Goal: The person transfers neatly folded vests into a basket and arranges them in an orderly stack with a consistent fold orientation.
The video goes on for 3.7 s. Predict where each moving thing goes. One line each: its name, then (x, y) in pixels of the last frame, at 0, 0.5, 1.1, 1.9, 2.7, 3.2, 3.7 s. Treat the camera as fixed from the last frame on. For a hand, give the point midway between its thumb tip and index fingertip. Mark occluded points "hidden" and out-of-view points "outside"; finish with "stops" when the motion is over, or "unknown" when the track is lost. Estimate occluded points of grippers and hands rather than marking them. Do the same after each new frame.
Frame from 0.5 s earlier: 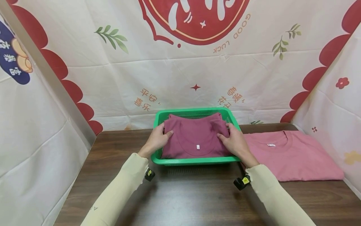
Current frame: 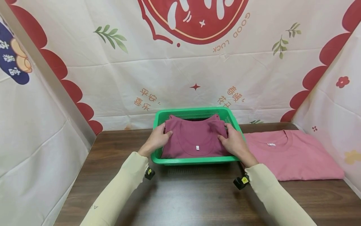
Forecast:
left hand: (179, 129) (178, 128) (175, 129) (174, 130) (176, 131) (181, 138) (184, 142)

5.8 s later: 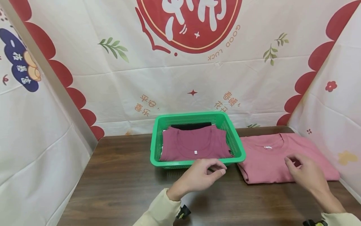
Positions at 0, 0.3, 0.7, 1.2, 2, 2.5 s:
left hand: (231, 172) (236, 177) (240, 178) (246, 173) (249, 168) (252, 169)
right hand: (292, 160) (301, 160) (309, 160) (319, 158) (325, 160) (324, 160)

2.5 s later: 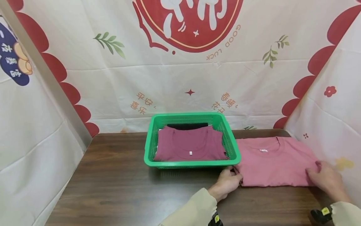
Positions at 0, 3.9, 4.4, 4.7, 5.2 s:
light pink folded shirt: (276, 162) (280, 181) (286, 187) (290, 189) (290, 189)
left hand: (247, 172) (241, 175) (251, 178) (256, 177) (260, 177)

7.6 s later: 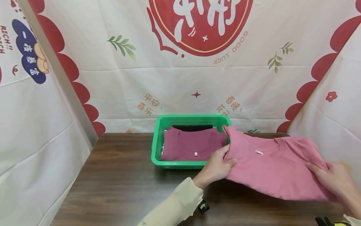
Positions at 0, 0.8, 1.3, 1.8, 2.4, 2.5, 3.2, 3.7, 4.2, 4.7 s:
light pink folded shirt: (275, 166) (260, 158) (246, 153) (235, 150) (222, 145) (220, 145) (214, 143) (208, 141) (205, 139) (202, 139)
left hand: (243, 151) (227, 146) (214, 144) (203, 142) (191, 139) (190, 140) (185, 137) (181, 136) (179, 134) (178, 134)
right hand: (317, 167) (300, 159) (288, 153) (275, 148) (260, 142) (258, 141) (253, 138) (245, 134) (241, 133) (234, 132)

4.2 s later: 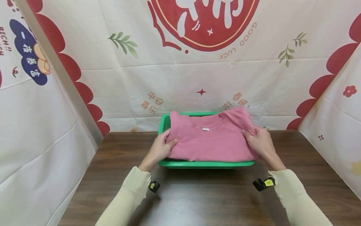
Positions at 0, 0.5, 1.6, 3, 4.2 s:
light pink folded shirt: (211, 139) (207, 139) (203, 141) stops
left hand: (184, 134) (183, 134) (181, 136) (179, 136) (177, 136)
right hand: (249, 132) (242, 131) (237, 132) (240, 132) (235, 130)

